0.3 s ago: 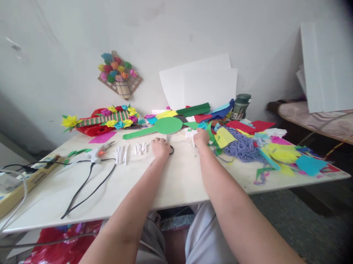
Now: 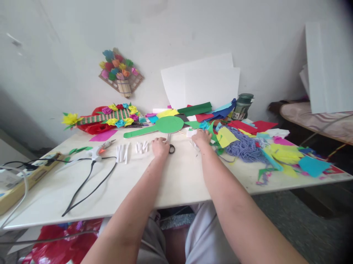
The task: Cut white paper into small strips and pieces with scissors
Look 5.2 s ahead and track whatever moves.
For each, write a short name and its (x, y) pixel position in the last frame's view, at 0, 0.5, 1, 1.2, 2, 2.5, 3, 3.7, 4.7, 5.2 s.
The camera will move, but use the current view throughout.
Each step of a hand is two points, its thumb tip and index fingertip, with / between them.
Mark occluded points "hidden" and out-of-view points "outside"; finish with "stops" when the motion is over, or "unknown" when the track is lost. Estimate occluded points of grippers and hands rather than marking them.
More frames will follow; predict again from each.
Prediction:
notched white paper piece: (191, 133) (192, 131) (189, 128) (187, 129) (171, 129) (172, 131) (169, 131) (163, 130) (153, 128) (151, 127)
left hand: (166, 142)/(166, 140) (165, 141)/(165, 139) (184, 132)/(182, 126) (187, 131)/(185, 131) (164, 132)/(162, 132) (170, 133)/(170, 134) (170, 134)/(169, 138) (166, 133)/(165, 138) (158, 131)/(158, 135) (159, 133)/(158, 133)
right hand: (195, 135)/(196, 132) (194, 133)/(193, 123) (191, 132)/(191, 116) (190, 133)/(190, 115) (189, 122)/(187, 131) (178, 129)/(180, 132) (175, 130)/(180, 136) (185, 129)/(183, 131) (162, 149)/(166, 145) (170, 148)/(169, 145)

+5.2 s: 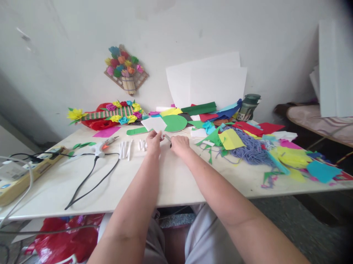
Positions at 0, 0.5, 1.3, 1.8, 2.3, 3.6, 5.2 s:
black-handled scissors: (168, 139) (176, 139) (185, 127) (189, 123) (186, 125) (178, 139) (169, 141)
notched white paper piece: (154, 125) (158, 123) (169, 125) (175, 125) (174, 125) (159, 121) (166, 124)
left hand: (163, 131)/(161, 130) (163, 130)/(160, 129) (167, 132)/(167, 131) (170, 133)/(169, 136) (165, 132)/(165, 132) (151, 128)/(153, 130) (157, 131)/(158, 132)
right hand: (173, 147)/(172, 143) (181, 144)/(179, 138) (178, 129)/(181, 128) (180, 128)/(185, 123) (177, 130)/(182, 125) (179, 136)/(179, 140) (174, 144)/(178, 145)

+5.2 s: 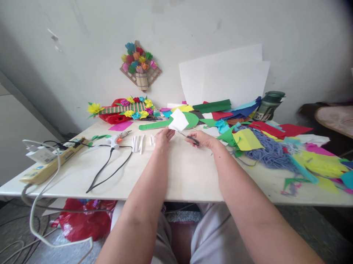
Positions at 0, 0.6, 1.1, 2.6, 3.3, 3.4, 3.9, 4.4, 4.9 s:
black-handled scissors: (185, 136) (185, 136) (186, 136) (191, 126) (196, 124) (197, 123) (195, 125) (188, 130) (184, 134)
notched white paper piece: (178, 120) (178, 121) (184, 123) (182, 136) (179, 124) (180, 125) (178, 133) (171, 128) (171, 129)
left hand: (169, 127)/(170, 128) (170, 128)/(170, 128) (173, 130)/(172, 129) (175, 127)/(175, 130) (174, 128)/(173, 127) (176, 129)/(175, 127) (179, 130)/(179, 129) (169, 126)/(168, 124) (169, 125)/(168, 123)
right hand: (186, 140)/(189, 142) (185, 140)/(189, 142) (185, 141)/(186, 140) (190, 134)/(191, 128) (188, 126)/(193, 125) (188, 126)/(193, 124) (188, 128)/(191, 126) (185, 132)/(186, 134) (182, 136)/(186, 139)

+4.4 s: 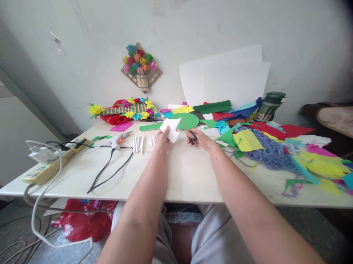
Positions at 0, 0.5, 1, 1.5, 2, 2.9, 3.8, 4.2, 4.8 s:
left hand: (169, 126)/(169, 125) (169, 126)/(168, 124) (171, 126)/(171, 124) (163, 123)/(171, 123) (173, 128)/(173, 124) stops
right hand: (185, 133)/(187, 135) (182, 136)/(186, 140) stops

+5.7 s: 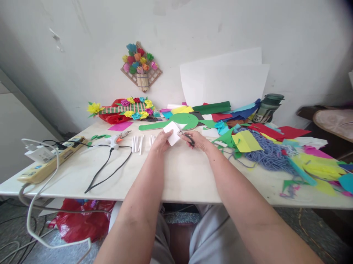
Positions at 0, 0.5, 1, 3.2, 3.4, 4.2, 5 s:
black-handled scissors: (184, 133) (184, 133) (183, 132) hidden (186, 132) (186, 133) (194, 128)
right hand: (180, 138)/(180, 138) (181, 136)/(180, 131) (179, 136)/(185, 125) unknown

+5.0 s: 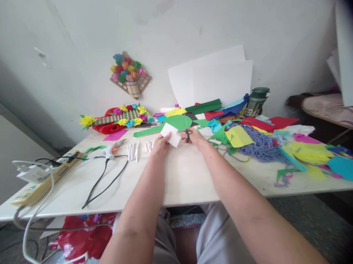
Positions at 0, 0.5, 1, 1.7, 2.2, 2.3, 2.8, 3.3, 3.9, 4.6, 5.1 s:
black-handled scissors: (187, 130) (187, 129) (195, 126) (187, 128) (187, 126) (187, 126) (185, 129) (181, 133) (182, 131) (182, 132) (180, 135)
notched white paper piece: (171, 134) (170, 134) (177, 132) (175, 131) (174, 131) (174, 131) (169, 129) (166, 127) (168, 129) stops
left hand: (171, 134)/(169, 129) (170, 134)/(168, 130) (175, 137)/(174, 136) (169, 130)/(172, 132) (168, 131)/(168, 133) (168, 131)/(169, 133) (170, 132)/(170, 129) (167, 131)/(168, 130) stops
right hand: (179, 134)/(183, 132) (178, 134)/(182, 129) (186, 126)/(191, 125) (178, 134)/(183, 128) (179, 132)/(183, 127) (179, 132)/(184, 126) (179, 130)/(182, 129) (178, 134)/(180, 138) (178, 134)/(181, 137) (179, 134)/(181, 137) (176, 137)/(181, 141)

